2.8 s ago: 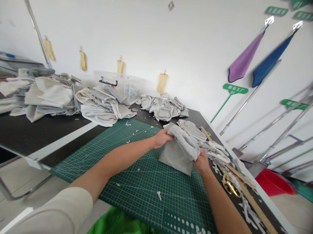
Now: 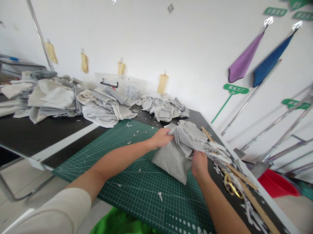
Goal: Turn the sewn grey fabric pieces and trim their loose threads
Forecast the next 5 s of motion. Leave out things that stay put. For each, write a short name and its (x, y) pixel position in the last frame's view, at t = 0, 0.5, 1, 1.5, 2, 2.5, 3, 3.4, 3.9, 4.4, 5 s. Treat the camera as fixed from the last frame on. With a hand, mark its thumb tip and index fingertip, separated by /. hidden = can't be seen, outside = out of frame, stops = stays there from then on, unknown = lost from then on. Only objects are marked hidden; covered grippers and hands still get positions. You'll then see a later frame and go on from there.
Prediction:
grey sewn fabric piece: (178, 151) (181, 147) (172, 159) (175, 147) (177, 150) (188, 162) (184, 161) (183, 152) (185, 141) (158, 138) (141, 128)
left hand: (173, 137)/(174, 140) (175, 135)/(177, 132) (172, 140)/(171, 141) (173, 132)/(174, 132) (176, 142)/(178, 138) (174, 148)/(179, 146) (173, 147)/(172, 150) (169, 142)/(175, 129) (173, 135)/(174, 132) (156, 131)/(156, 131) (137, 122)/(137, 120)
right hand: (192, 145)/(191, 140) (194, 152)/(188, 144) (184, 147)/(180, 151) (187, 146)/(184, 145) (186, 148)/(184, 145) (194, 153)/(192, 149) (197, 153)/(194, 153) (192, 149)/(195, 143) (188, 148)/(189, 142) (182, 148)/(181, 153) (183, 149)/(182, 157)

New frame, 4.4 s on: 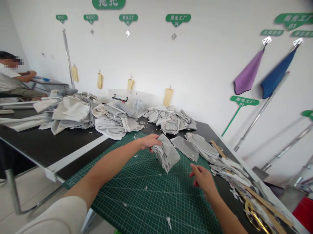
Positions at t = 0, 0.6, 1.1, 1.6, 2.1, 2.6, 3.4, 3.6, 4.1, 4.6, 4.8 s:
grey sewn fabric piece: (166, 153) (150, 142) (125, 109) stops
grey sewn fabric piece: (185, 148) (185, 148) (185, 148) (185, 148) (181, 143) (192, 140) (186, 143) (193, 145) (191, 157) (182, 155) (174, 158)
left hand: (164, 145)/(164, 145) (145, 136)/(145, 134) (142, 128)/(142, 126) (158, 147)/(156, 146) (155, 145)/(154, 143) (154, 145)/(153, 143) (155, 143)/(156, 140) (161, 150)/(160, 147) (177, 169)/(178, 148) (182, 143)/(183, 145) (178, 135)/(179, 138)

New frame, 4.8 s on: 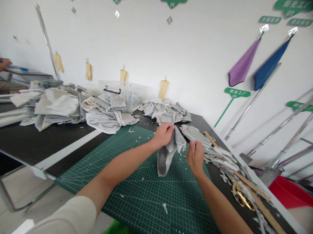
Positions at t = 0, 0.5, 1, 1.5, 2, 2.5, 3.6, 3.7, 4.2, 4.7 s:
grey sewn fabric piece: (170, 150) (173, 142) (173, 144) (173, 143) (178, 141) (180, 134) (167, 143) (167, 141) (170, 140) (172, 138)
left hand: (173, 127)/(175, 129) (171, 125)/(173, 128) (174, 132)/(179, 125) (167, 120)/(165, 126) (137, 103)/(140, 108) (131, 102)/(133, 105) (170, 128)/(174, 110) (169, 124)/(171, 108) (155, 110)/(157, 108) (154, 107)/(155, 108)
right hand: (192, 142)/(189, 143) (178, 135)/(177, 138) (176, 126)/(176, 129) (183, 129)/(184, 133) (218, 128)/(221, 132) (242, 132)/(244, 135) (170, 136)/(172, 137) (172, 136)/(172, 138) (183, 139)/(184, 137) (200, 134)/(199, 133)

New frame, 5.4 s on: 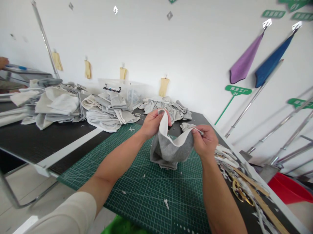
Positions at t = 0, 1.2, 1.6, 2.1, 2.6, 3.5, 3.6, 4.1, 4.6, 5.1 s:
grey sewn fabric piece: (170, 146) (174, 153) (188, 143) (185, 140) (184, 144) (180, 143) (182, 139) (187, 129) (197, 114) (196, 113)
left hand: (166, 112)/(169, 117) (186, 134)/(186, 137) (190, 170)/(196, 146) (185, 165)/(199, 144) (183, 159)/(190, 143) (178, 132)/(174, 130) (173, 122)/(172, 122) (180, 89)/(179, 93) (194, 64)/(189, 72) (197, 59)/(190, 68)
right hand: (193, 131)/(195, 129) (186, 133)/(189, 133) (192, 127)/(195, 128) (189, 126)/(191, 126) (188, 125)/(190, 125) (195, 116)/(198, 117) (200, 115)/(203, 116) (213, 92)/(221, 89) (237, 65)/(249, 55) (235, 66)/(245, 54)

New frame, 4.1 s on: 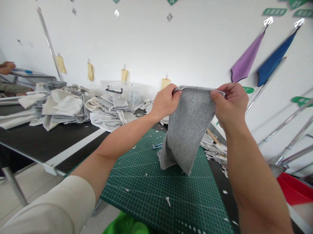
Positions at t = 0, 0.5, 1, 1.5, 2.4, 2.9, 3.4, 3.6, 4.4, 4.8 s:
grey sewn fabric piece: (187, 128) (196, 114) (195, 113) (192, 110) (188, 114) (192, 113) (202, 112) (202, 118) (183, 145) (180, 157)
left hand: (179, 91)/(178, 94) (191, 67)/(187, 74) (195, 62)/(188, 71) (196, 61)/(190, 66) (191, 69)/(187, 72) (189, 72)/(185, 77) (196, 70)/(189, 78) (197, 69)/(190, 76) (179, 125)/(180, 125) (175, 146)/(178, 146)
right hand: (211, 92)/(218, 90) (232, 67)/(243, 58) (230, 68)/(239, 57) (226, 71)/(233, 70) (222, 78)/(230, 84) (227, 76)/(234, 82) (241, 67)/(242, 76) (241, 66)/(247, 74) (199, 133)/(202, 134) (190, 152)/(192, 153)

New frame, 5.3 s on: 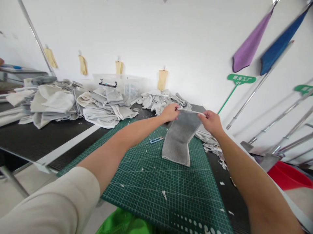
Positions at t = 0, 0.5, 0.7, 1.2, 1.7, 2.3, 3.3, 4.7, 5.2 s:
grey sewn fabric piece: (180, 136) (177, 146) (177, 146) (177, 148) (177, 149) (176, 151) (178, 152) (180, 158) (175, 152)
left hand: (179, 113)/(180, 113) (165, 149)/(168, 148) (165, 154)/(167, 153) (169, 154)/(166, 150) (171, 134)/(175, 132) (170, 134)/(171, 133) (165, 152)/(165, 153) (176, 154)/(181, 143) (165, 133)/(170, 125)
right hand: (197, 116)/(200, 119) (186, 157)/(187, 157) (184, 163)/(185, 164) (185, 158)/(188, 160) (187, 138)/(187, 140) (187, 140)/(189, 140) (191, 163)/(189, 164) (181, 152)/(182, 151) (180, 152)/(183, 152)

